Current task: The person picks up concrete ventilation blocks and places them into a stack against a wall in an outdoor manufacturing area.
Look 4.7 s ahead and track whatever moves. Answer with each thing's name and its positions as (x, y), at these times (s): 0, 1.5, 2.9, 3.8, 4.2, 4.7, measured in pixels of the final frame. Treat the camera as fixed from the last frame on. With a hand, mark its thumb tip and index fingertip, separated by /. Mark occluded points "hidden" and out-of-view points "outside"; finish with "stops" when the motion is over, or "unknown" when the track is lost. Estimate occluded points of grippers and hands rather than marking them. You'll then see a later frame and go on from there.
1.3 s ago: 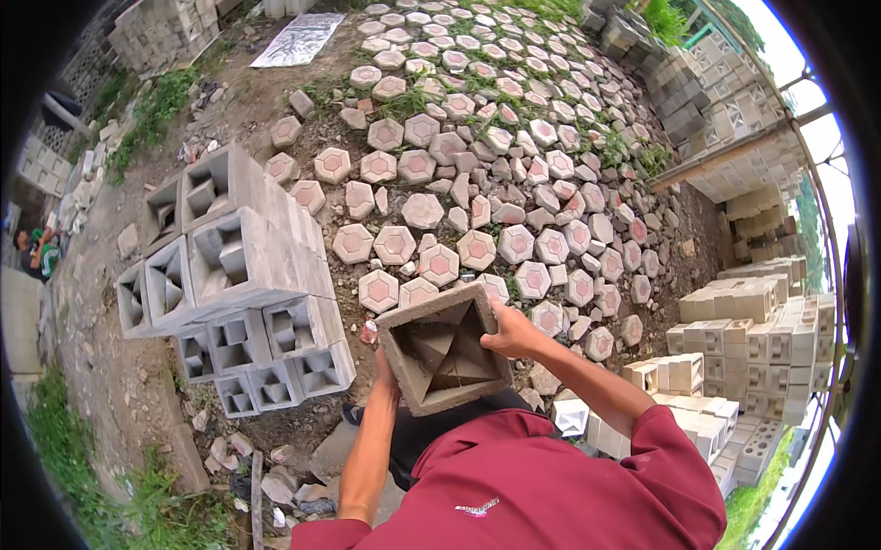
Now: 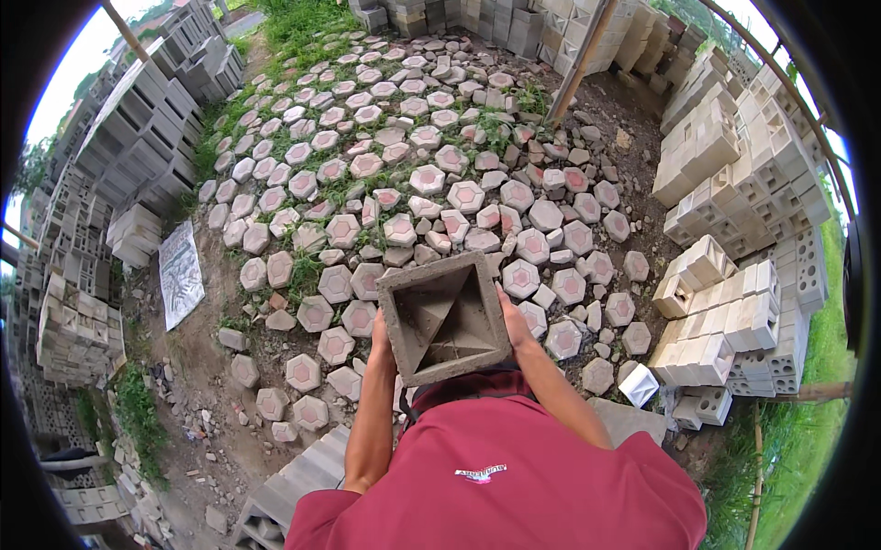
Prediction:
dark concrete ventilation block with triangular pattern: (445, 319) (428, 56) (453, 7) (483, 9) (518, 11) (528, 9)
left hand: (390, 305)/(404, 302) (404, 49)/(413, 51) (427, 4)/(435, 10) (458, 22)/(470, 28) (496, 20)/(504, 24) (510, 12)/(518, 15)
right hand: (502, 286)/(477, 296) (459, 23)/(462, 44) outside/(460, 1) (488, 26)/(488, 30) (521, 25)/(520, 27) (532, 18)/(532, 19)

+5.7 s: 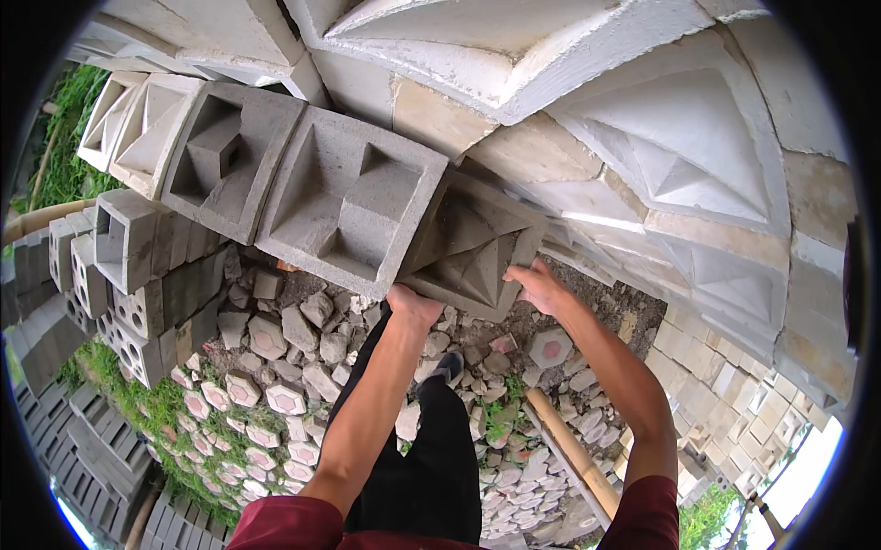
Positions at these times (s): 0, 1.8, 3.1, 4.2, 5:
dark concrete ventilation block with triangular pattern: (471, 247) (556, 392) hidden hidden hidden
left hand: (392, 253)/(424, 234) (551, 419)/(535, 432) outside/(414, 549) outside outside
right hand: (506, 272)/(512, 269) (472, 519)/(468, 510) outside outside outside

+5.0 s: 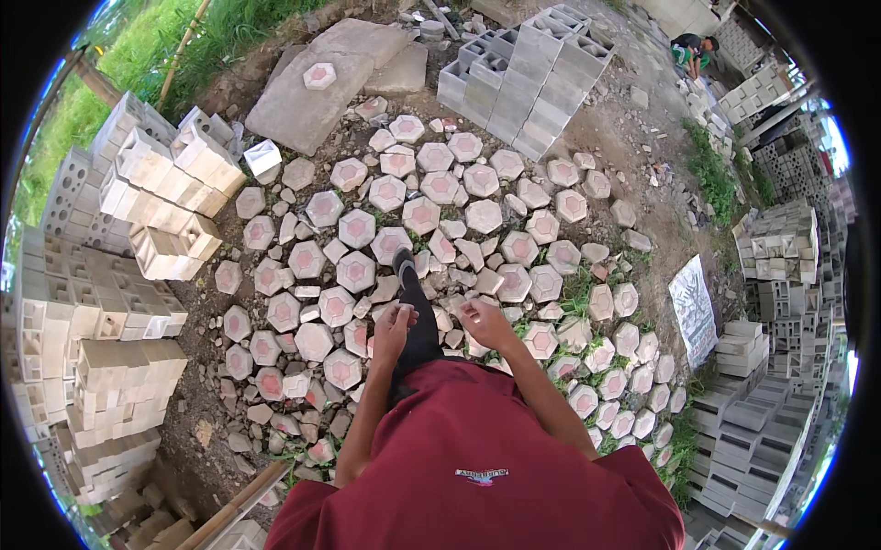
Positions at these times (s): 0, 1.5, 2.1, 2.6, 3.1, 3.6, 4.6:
left hand: (406, 308)/(412, 311) (441, 30)/(446, 37) (494, 14)/(493, 21) (530, 32)/(523, 38) (529, 44)/(521, 45) (529, 45)/(524, 45) (525, 30)/(535, 39)
right hand: (462, 315)/(465, 310) (491, 35)/(487, 39) (521, 30)/(518, 34) (554, 47)/(551, 68) (553, 56)/(550, 65) (550, 53)/(548, 60) (539, 36)/(549, 56)

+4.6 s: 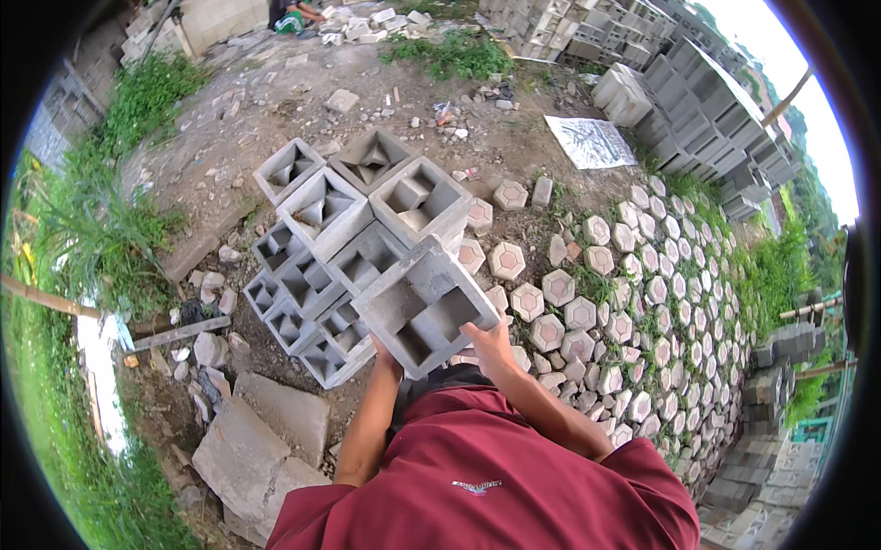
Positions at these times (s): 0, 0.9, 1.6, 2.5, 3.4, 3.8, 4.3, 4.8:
light gray concrete ventilation block with square openings: (425, 307) (595, 422) (693, 411) (755, 405) (764, 423) (770, 426) (775, 433) (783, 435)
left hand: (377, 311)/(399, 299) (586, 365)/(584, 380) (688, 372)/(678, 386) (751, 379)/(743, 391) (758, 404)/(753, 410) (763, 410)/(758, 415) (770, 418)/(767, 423) (779, 420)/(776, 424)
right hand: (462, 324)/(482, 310) (605, 447)/(590, 428) (678, 448)/(673, 431) (739, 433)/(739, 420) (751, 452)/(750, 436) (759, 453)/(758, 439) (763, 456)/(761, 447) (771, 455)/(770, 447)

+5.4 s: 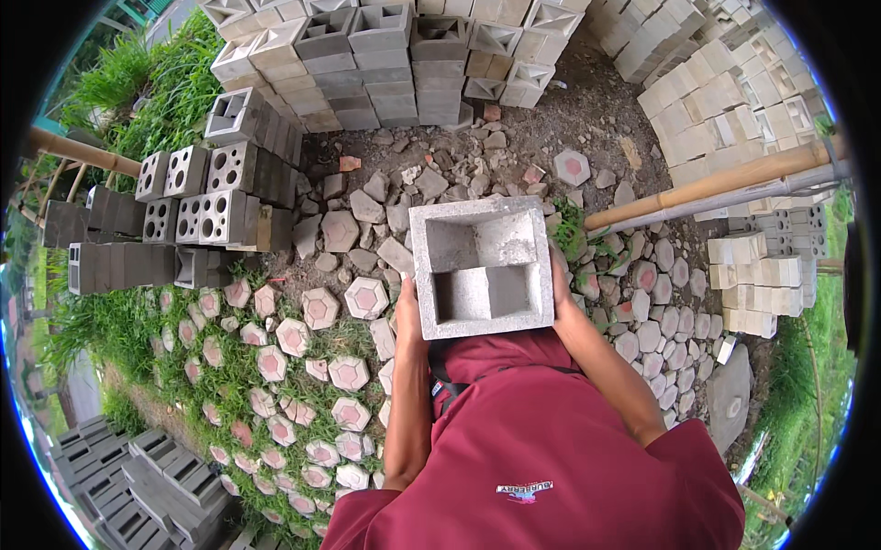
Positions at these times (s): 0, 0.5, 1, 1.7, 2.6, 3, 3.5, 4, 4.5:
light gray concrete ventilation block with square openings: (482, 268) (486, 207) (523, 134) (487, 83) (456, 43) (448, 45) (443, 43) stops
left hand: (403, 276)/(434, 271) (432, 223)/(446, 221) (468, 114)/(480, 124) (448, 66)/(458, 61) (420, 54)/(430, 48) (413, 57)/(425, 52) (409, 49)/(420, 45) stops
right hand: (544, 243)/(518, 244) (521, 164)/(504, 177) (548, 118)/(533, 129) (518, 84)/(509, 88) (484, 16)/(484, 29) (476, 16)/(475, 29) (471, 16)/(471, 31) (464, 11)/(468, 30) (464, 8)/(471, 31)

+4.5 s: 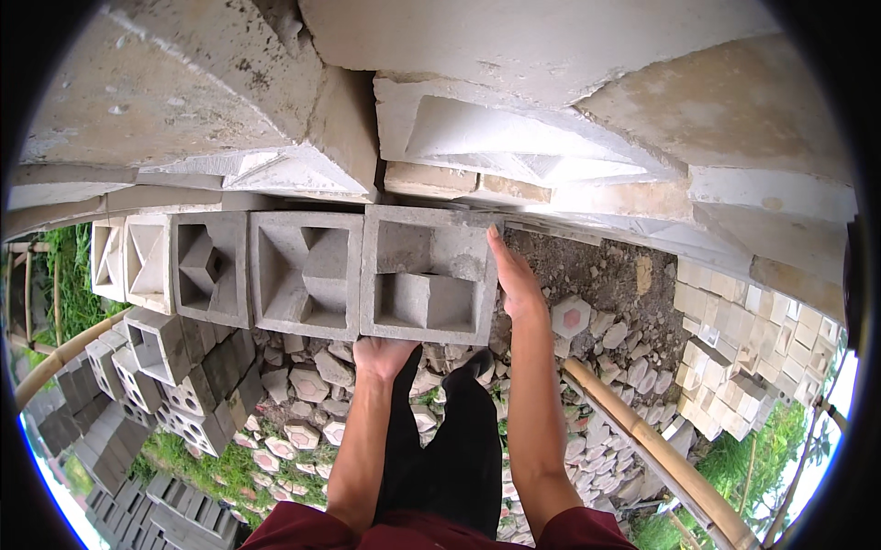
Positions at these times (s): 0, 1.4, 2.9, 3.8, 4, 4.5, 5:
light gray concrete ventilation block with square openings: (428, 274) (394, 249) hidden hidden hidden hidden hidden
left hand: (367, 308)/(394, 287) (402, 333)/(426, 320) (571, 537)/(561, 533) outside outside outside (627, 546)/(623, 545)
right hand: (494, 229)/(492, 245) (523, 334)/(498, 319) outside outside outside outside outside

